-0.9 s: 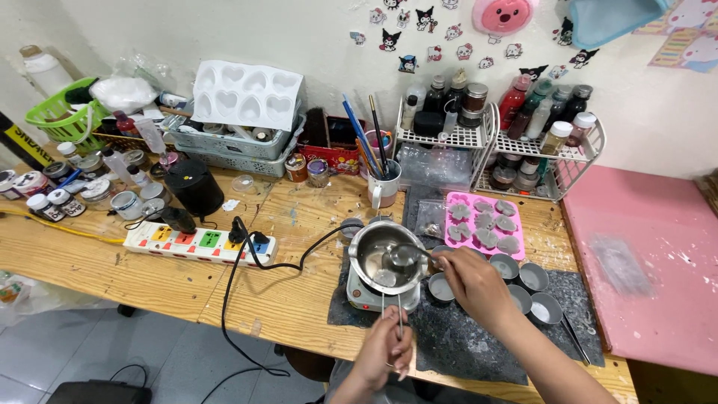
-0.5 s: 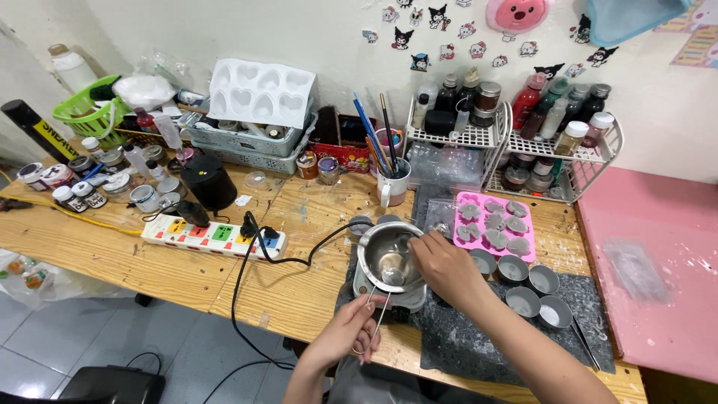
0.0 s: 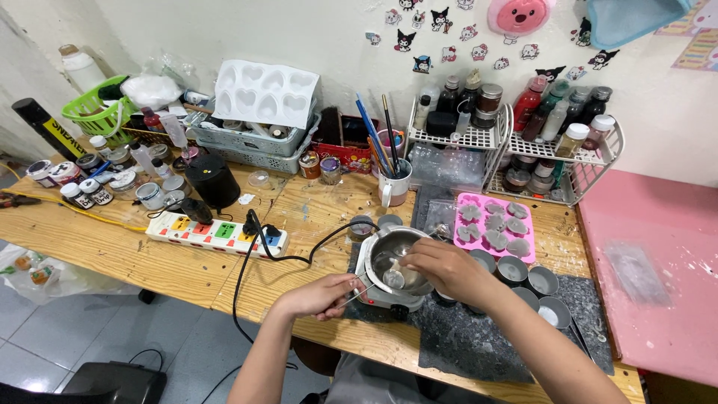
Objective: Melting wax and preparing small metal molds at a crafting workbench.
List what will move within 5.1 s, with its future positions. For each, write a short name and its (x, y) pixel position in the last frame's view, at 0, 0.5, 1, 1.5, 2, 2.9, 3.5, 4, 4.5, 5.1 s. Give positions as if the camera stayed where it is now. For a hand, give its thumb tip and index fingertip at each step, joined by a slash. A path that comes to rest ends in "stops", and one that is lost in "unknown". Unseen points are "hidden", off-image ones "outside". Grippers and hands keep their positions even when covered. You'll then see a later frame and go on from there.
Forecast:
metal spoon: (398, 264) (404, 263) (411, 252) (415, 248) (422, 283) (416, 287) (423, 287) (426, 252) (427, 260) (425, 268)
left hand: (354, 281)/(363, 298) (355, 281)/(359, 299) (365, 299)/(371, 307) (403, 333)/(402, 316) (414, 337)/(412, 320) (418, 337)/(414, 314) (420, 340)/(418, 321) (420, 326)/(419, 311) (418, 325)/(421, 311) (403, 317)/(429, 320)
right hand: (415, 269)/(403, 259) (419, 276)/(409, 270) (439, 277)/(425, 261) (442, 265)/(435, 251) (448, 274)/(439, 272) (449, 303)/(442, 292) (443, 308)/(440, 297) (448, 282)/(438, 265) (444, 274)/(442, 265) (454, 266)/(444, 264)

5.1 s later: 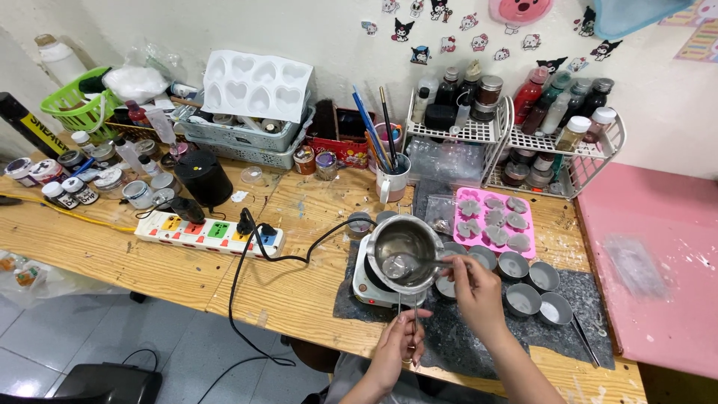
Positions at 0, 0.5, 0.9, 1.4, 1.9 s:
right hand: (453, 262)/(443, 259) (446, 274)/(442, 262) (438, 273)/(433, 263) stops

